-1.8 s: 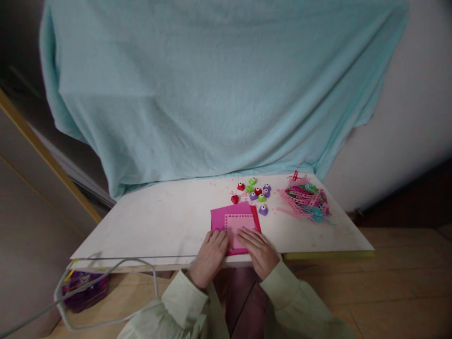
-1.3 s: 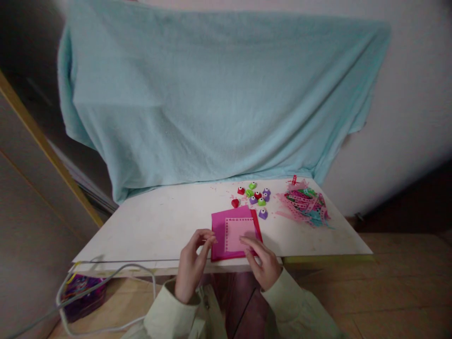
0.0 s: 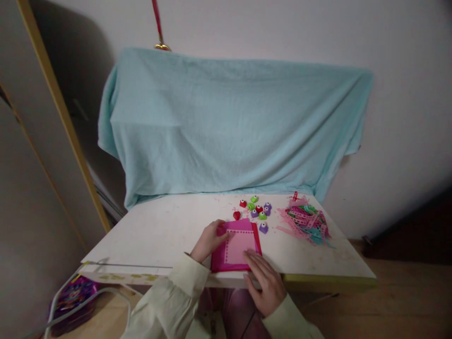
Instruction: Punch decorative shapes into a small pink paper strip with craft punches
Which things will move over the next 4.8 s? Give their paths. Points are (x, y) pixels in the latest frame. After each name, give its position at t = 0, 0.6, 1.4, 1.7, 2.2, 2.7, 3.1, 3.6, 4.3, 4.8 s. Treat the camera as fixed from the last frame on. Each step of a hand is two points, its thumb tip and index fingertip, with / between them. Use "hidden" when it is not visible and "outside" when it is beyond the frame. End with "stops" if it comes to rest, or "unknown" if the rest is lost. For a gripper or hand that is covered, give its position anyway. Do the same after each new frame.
light pink punched paper square: (240, 247) (238, 233) (231, 244) stops
left hand: (230, 232)/(228, 224) (231, 232)/(228, 215) (230, 260)/(229, 257) (227, 259)/(230, 258) (228, 258)/(227, 261) (229, 259)/(228, 262) (228, 259)/(228, 262) (227, 258)/(226, 262) (227, 259)/(230, 255) (224, 264)/(238, 264)
right hand: (251, 276)/(245, 254) (249, 259)/(247, 239) (243, 257)/(242, 257) (241, 257)/(243, 260) (242, 257)/(246, 260) (242, 258)/(245, 259) (247, 256)/(247, 258) stops

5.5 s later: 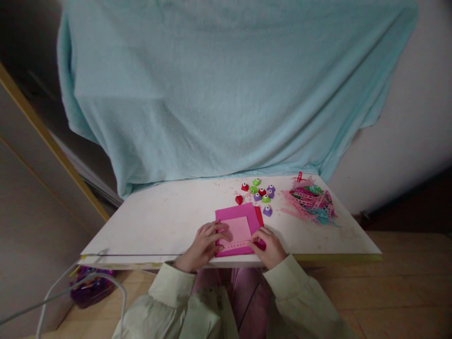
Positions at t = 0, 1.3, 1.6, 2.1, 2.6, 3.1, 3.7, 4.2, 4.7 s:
left hand: (224, 248)/(230, 242) (226, 257)/(236, 249) (221, 262)/(235, 250) (222, 265)/(238, 249) (221, 265)/(238, 248) (205, 268)/(223, 251) (230, 266)/(240, 248) (213, 269)/(227, 252) (206, 258)/(214, 249)
right hand: (252, 242)/(254, 244) (252, 257)/(243, 248) (258, 257)/(248, 248) (268, 252)/(258, 245) (256, 256)/(247, 248) (258, 256)/(248, 248) (251, 258)/(241, 246) (262, 256)/(250, 247) (261, 250)/(253, 235)

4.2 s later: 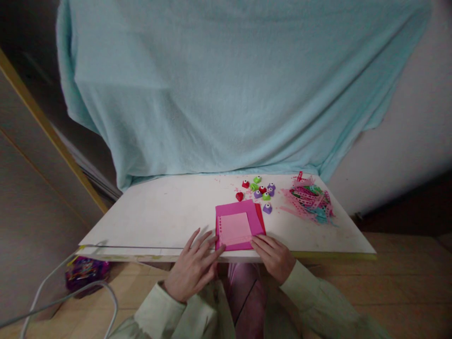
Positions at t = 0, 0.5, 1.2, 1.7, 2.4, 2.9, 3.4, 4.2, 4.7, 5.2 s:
light pink punched paper square: (234, 229) (235, 234) (237, 229) (244, 225) stops
left hand: (213, 263)/(227, 247) (207, 252)/(215, 244) (216, 231)/(223, 222) (223, 227)/(231, 222) (226, 230)/(232, 224) (227, 231)/(232, 226) (229, 233)/(232, 226) (231, 233)/(231, 226) (231, 233)/(231, 226) (233, 235)/(232, 227)
right hand: (261, 252)/(250, 243) (261, 246)/(253, 232) (230, 246)/(230, 242) (231, 235)/(230, 236) (229, 236)/(228, 237) (231, 239)/(229, 239) (232, 238)/(230, 237) (238, 241)/(234, 234) (236, 241)/(234, 242) (246, 248)/(239, 237)

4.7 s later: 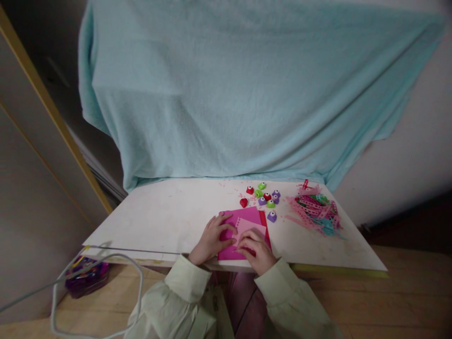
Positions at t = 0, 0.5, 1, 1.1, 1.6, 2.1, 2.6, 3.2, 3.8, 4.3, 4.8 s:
narrow pink punched paper strip: hidden hidden hidden hidden (249, 261) (256, 270) (263, 262) (268, 263) hidden hidden hidden
left hand: (234, 241)/(235, 233) (237, 243)/(236, 234) (238, 244)/(235, 235) (238, 244)/(235, 235) (237, 243)/(235, 235) (237, 244)/(235, 235) (237, 244)/(235, 235) (237, 243)/(235, 235) (230, 234)/(237, 224) (229, 232)/(235, 221) (227, 236)/(236, 222)
right hand: (240, 249)/(238, 251) (250, 258)/(243, 246) (248, 255)/(247, 256) (251, 260)/(250, 260) (256, 254)/(249, 249) (266, 260)/(262, 262) (271, 263)/(267, 264) (278, 267)/(276, 268) (282, 229)/(284, 214) (246, 247)/(238, 237) (251, 250)/(237, 240)

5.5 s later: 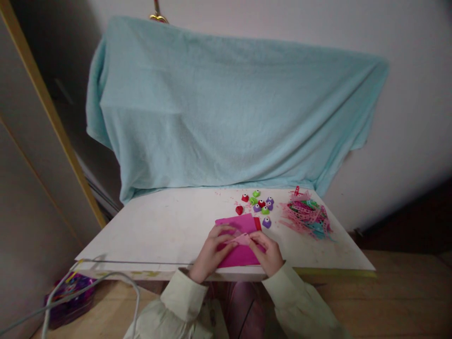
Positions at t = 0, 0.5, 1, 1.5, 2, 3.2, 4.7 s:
light pink punched paper square: (242, 240) (240, 255) (242, 259) (243, 264) (240, 234) (239, 238) (239, 238)
left hand: (236, 243)/(240, 242) (237, 240)/(239, 241) (240, 241)/(241, 241) (236, 240)/(239, 243) (235, 250)/(245, 243) (235, 251)/(236, 253) (236, 251)/(240, 249)
right hand: (250, 241)/(247, 240) (251, 242)/(249, 243) (252, 245)/(249, 247) (251, 247)/(249, 248) (256, 244)/(254, 227) (250, 256)/(251, 255) (249, 250)/(252, 251)

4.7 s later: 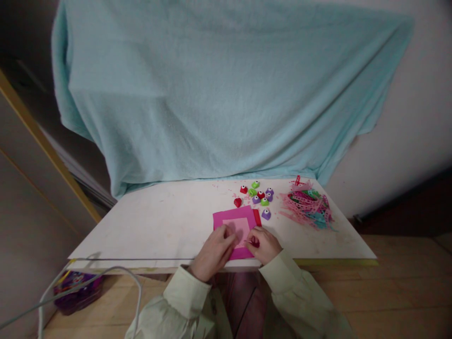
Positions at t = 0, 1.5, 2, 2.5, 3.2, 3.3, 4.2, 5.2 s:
left hand: (234, 245)/(238, 243) (233, 247)/(244, 245) (233, 252)/(243, 247) (218, 258)/(234, 250) (210, 261)/(229, 252) (210, 261)/(229, 251) (230, 246)/(228, 246) (230, 252)/(241, 252)
right hand: (248, 243)/(250, 244) (251, 244)/(249, 236) (255, 245)/(249, 237) (258, 246)/(249, 239) (259, 245)/(249, 239) (258, 244)/(250, 239) (249, 247)/(250, 246) (249, 246)/(250, 246)

